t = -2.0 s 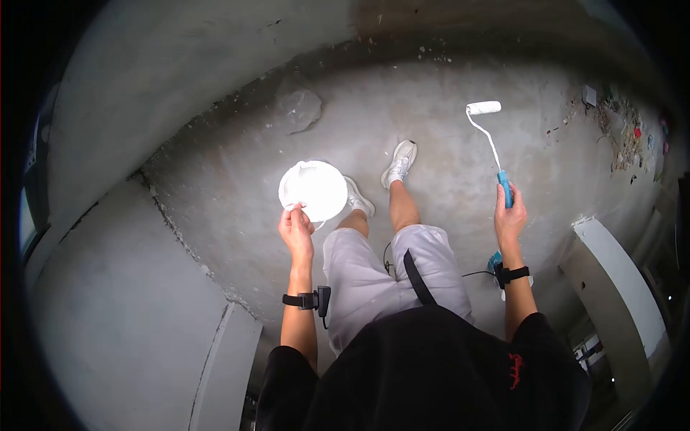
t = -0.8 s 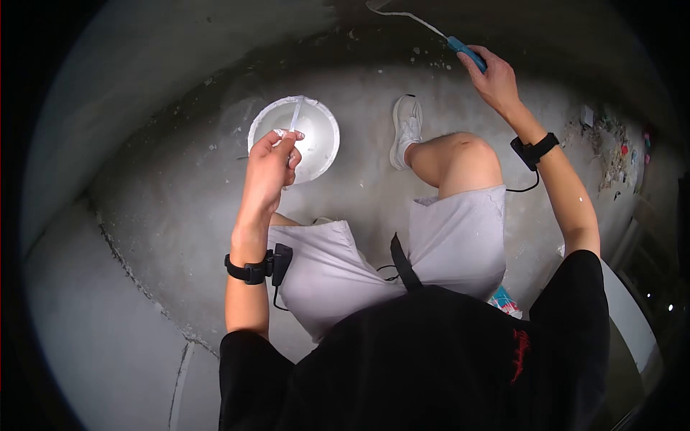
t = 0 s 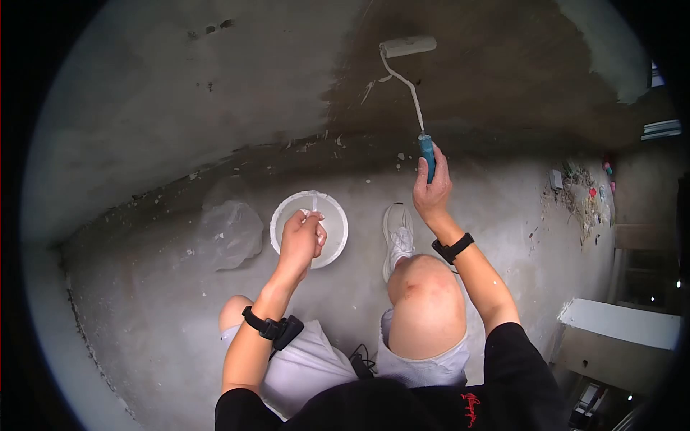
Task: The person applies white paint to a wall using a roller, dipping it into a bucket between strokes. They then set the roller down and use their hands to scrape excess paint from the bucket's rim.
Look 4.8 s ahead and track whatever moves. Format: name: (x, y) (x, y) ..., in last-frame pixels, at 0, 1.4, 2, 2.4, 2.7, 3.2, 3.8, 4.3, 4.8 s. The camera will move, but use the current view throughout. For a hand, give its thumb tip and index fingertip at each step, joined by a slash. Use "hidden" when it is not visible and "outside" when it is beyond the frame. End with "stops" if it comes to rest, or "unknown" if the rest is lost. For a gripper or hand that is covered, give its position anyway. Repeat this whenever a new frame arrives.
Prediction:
small paint roller with blue handle: (417, 106) (393, 127) (403, 93) (439, 46) outside (435, 80) (415, 109) (405, 38) (392, 70)
white paint bucket: (309, 230) (289, 246) (293, 240) (294, 258) (292, 244) stops
left hand: (316, 216)/(322, 218) (296, 230)/(301, 234) (304, 228)/(306, 231) (309, 236)/(308, 242) (306, 229)/(307, 234) (301, 231)/(302, 235) (299, 231)/(300, 235) (306, 230)/(310, 235) (306, 233)/(309, 238)
right hand: (425, 160)/(432, 146) (396, 172)/(406, 161) (396, 145)/(407, 134) (427, 108)/(441, 97) (487, 64)/(498, 52) (434, 140)/(446, 129) (417, 142)/(409, 162) (401, 82)/(381, 108) (394, 111)/(384, 137)

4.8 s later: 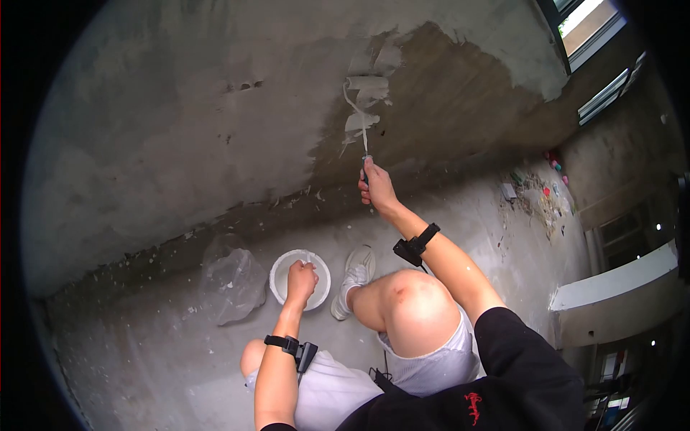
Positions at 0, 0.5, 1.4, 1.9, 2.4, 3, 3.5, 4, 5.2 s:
small paint roller with blue handle: (363, 127) (381, 89) (368, 133) (381, 116) (354, 175) (374, 118) (348, 176) (368, 99) (369, 171)
left hand: (311, 265)/(314, 269) (313, 266)/(317, 270) (309, 265)/(312, 268) (299, 259)/(302, 263) (296, 256)/(300, 261) (294, 258)/(299, 265) (294, 257)/(298, 264) (293, 257)/(298, 265) (300, 254)/(304, 258)
right hand: (368, 155)/(364, 176) (382, 121)/(372, 143) (372, 159)/(366, 180) (381, 143)/(374, 165) (360, 195)/(360, 215) (374, 146)/(368, 166) (353, 197)/(355, 214) (367, 129)/(361, 153) (373, 191)/(374, 209)

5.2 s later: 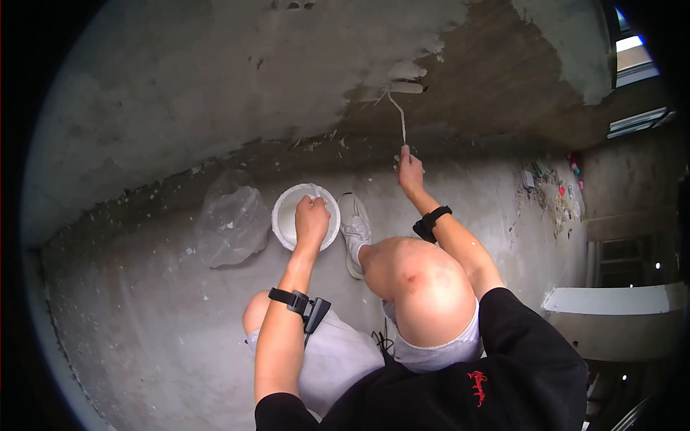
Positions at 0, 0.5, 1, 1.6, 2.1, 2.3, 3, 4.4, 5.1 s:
small paint roller with blue handle: (403, 124) (439, 72) (400, 123) (440, 70) (399, 115) (387, 128) (378, 138) (390, 135) (390, 136)
right hand: (404, 146)/(402, 165) (434, 100)/(422, 119) (405, 144)/(402, 163) (439, 94)/(427, 113) (399, 138)/(392, 156) (390, 149)/(384, 167) (382, 155)/(381, 175) (392, 149)/(389, 169) (395, 151)/(392, 171)

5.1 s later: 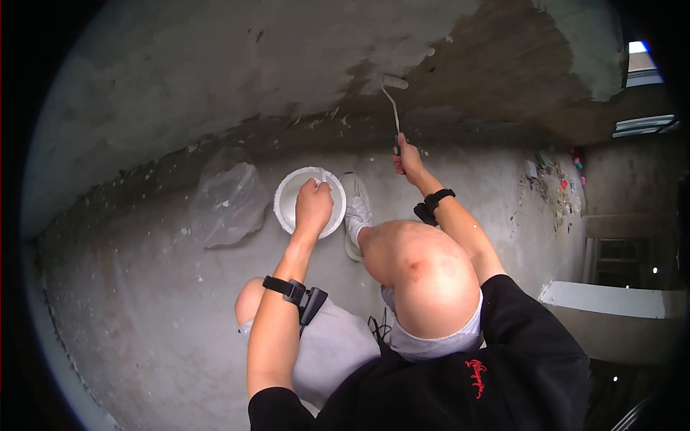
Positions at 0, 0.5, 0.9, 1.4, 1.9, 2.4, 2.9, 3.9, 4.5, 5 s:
small paint roller with blue handle: (396, 116) (368, 118) (383, 99) (352, 122) (383, 96) (365, 112) (374, 104) (364, 114) (373, 98) (356, 122)
right hand: (401, 132)/(397, 153) (374, 137)/(373, 160) (384, 122)/(378, 144) (358, 139)/(358, 160) (382, 116)/(379, 140) (369, 134)/(369, 156) (375, 128)/(374, 151) (366, 136)/(366, 158) (371, 125)/(370, 143) (362, 146)/(367, 164)

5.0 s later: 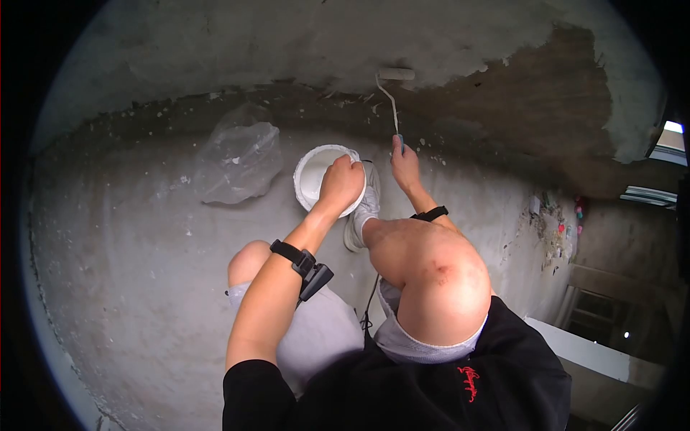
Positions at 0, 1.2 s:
small paint roller with blue handle: (395, 113) (412, 88)
right hand: (395, 137)/(394, 156) (404, 114)/(396, 134)

